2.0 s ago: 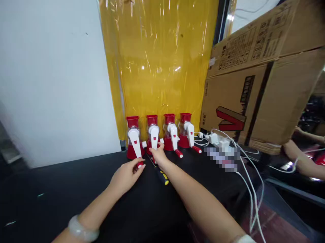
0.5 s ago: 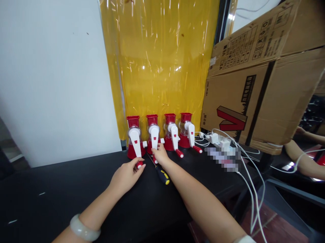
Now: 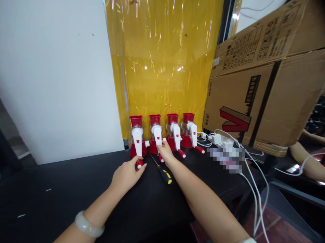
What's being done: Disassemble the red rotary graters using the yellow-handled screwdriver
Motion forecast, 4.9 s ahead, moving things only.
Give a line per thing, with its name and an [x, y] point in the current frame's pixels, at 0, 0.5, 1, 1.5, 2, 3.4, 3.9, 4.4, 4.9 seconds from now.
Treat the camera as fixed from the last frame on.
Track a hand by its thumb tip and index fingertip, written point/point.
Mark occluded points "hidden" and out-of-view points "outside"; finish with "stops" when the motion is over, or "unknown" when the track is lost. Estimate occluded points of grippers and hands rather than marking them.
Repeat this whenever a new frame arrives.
red grater base with white knob: [138, 151] [138, 151] [138, 151] [138, 151] [138, 151] [139, 151] [131, 160] [135, 175] [133, 177]
clear plastic grater housing: [137, 132] [137, 132] [137, 132] [137, 132] [137, 132] [137, 132] [132, 138] [133, 150] [133, 152]
white crank handle with red grip: [139, 147] [138, 147] [139, 147] [139, 147] [139, 147] [129, 149] [111, 156] [108, 167] [107, 170]
red food pusher: [136, 122] [136, 122] [136, 122] [136, 122] [136, 122] [136, 121] [131, 126] [132, 134] [132, 136]
perforated metal grater drum: hidden hidden hidden hidden hidden hidden [133, 138] [134, 149] [134, 152]
left hand: [144, 164]/[141, 162] [144, 158]/[139, 150] [145, 160]/[137, 152] [147, 162]/[139, 153] [147, 162]/[139, 153] [140, 136]/[129, 128] [126, 139]/[123, 131] [120, 149]/[123, 138] [120, 151]/[123, 141]
right hand: [157, 146]/[159, 141] [158, 146]/[160, 138] [148, 153]/[146, 150] [148, 154]/[147, 154] [153, 149]/[152, 152] [155, 149]/[157, 149] [154, 149]/[156, 149] [149, 148]/[146, 148] [147, 151]/[146, 154]

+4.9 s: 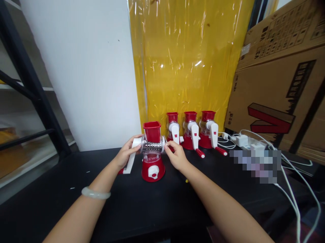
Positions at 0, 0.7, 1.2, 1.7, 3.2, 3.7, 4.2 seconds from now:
red grater base with white knob: [153, 170] [153, 171] [153, 171] [153, 172] [148, 174] [134, 162] [130, 161]
clear plastic grater housing: [153, 147] [153, 148] [152, 148] [152, 148] [149, 147] [135, 138] [131, 137]
white crank handle with red grip: [131, 161] [129, 162] [129, 162] [129, 162] [125, 159] [111, 156] [109, 155]
red food pusher: [152, 132] [152, 132] [152, 133] [152, 133] [147, 131] [159, 121] [149, 148]
perforated metal grater drum: [153, 147] [153, 147] [153, 148] [153, 148] [151, 147] [137, 138] [134, 138]
left hand: [141, 145]/[143, 136] [140, 144]/[140, 140] [140, 144]/[140, 140] [139, 145]/[140, 139] [137, 145]/[136, 136] [124, 140]/[120, 133] [120, 140]/[117, 134]
right hand: [165, 147]/[165, 150] [164, 148]/[165, 152] [164, 149]/[164, 151] [164, 148]/[164, 151] [144, 129]/[159, 130] [154, 120]/[163, 109] [143, 148]/[146, 139]

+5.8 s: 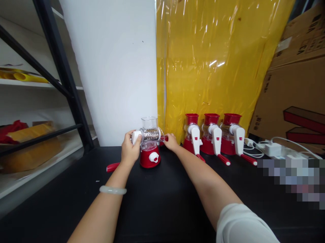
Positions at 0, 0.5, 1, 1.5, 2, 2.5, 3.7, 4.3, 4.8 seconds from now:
red grater base with white knob: [150, 158] [150, 158] [149, 157] [148, 157] [148, 157] [159, 162] [181, 178] stops
clear plastic grater housing: [150, 134] [150, 133] [149, 133] [149, 133] [149, 133] [157, 137] [182, 147] stops
white crank handle with red grip: [130, 152] [130, 152] [130, 151] [129, 151] [129, 151] [138, 153] [155, 161] stops
red food pusher: [164, 140] [163, 143] [162, 141] [161, 142] [161, 143] [168, 147] hidden hidden hidden
perforated metal grater drum: [151, 134] [151, 134] [150, 134] [150, 134] [150, 134] [159, 138] [183, 148] stops
left hand: [140, 136]/[135, 131] [140, 136]/[135, 131] [139, 136]/[135, 131] [138, 136]/[134, 131] [139, 136]/[134, 132] [147, 137]/[144, 133] [169, 141]/[168, 144] stops
right hand: [163, 140]/[164, 137] [159, 151]/[161, 142] [163, 143]/[161, 143] [160, 148]/[159, 137] [163, 146]/[160, 137] [172, 136]/[175, 135] [189, 159]/[182, 153] [188, 158]/[184, 155] unknown

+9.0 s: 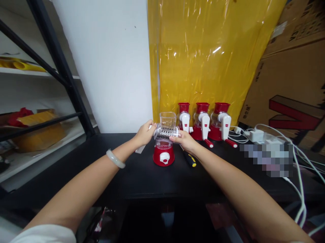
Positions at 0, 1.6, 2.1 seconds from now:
white crank handle with red grip: [143, 144] [135, 151] [147, 156]
perforated metal grater drum: [168, 132] [174, 132] [193, 135]
left hand: [156, 125]/[154, 130] [151, 137]/[143, 136] [160, 144]/[152, 145]
right hand: [169, 140]/[166, 134] [176, 138]/[174, 134] [199, 134]/[196, 136]

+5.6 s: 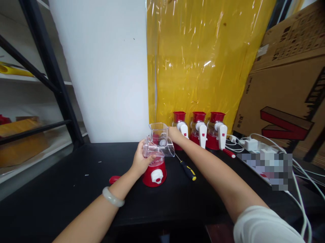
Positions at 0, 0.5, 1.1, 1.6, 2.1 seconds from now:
left hand: [156, 155]/[149, 139] [155, 166]/[160, 150] [150, 166]/[153, 154] [149, 166]/[160, 155] [149, 167]/[162, 157]
right hand: [165, 132]/[167, 132] [153, 127]/[154, 121] [153, 128]/[154, 126] [153, 133]/[154, 125] [154, 134]/[153, 126]

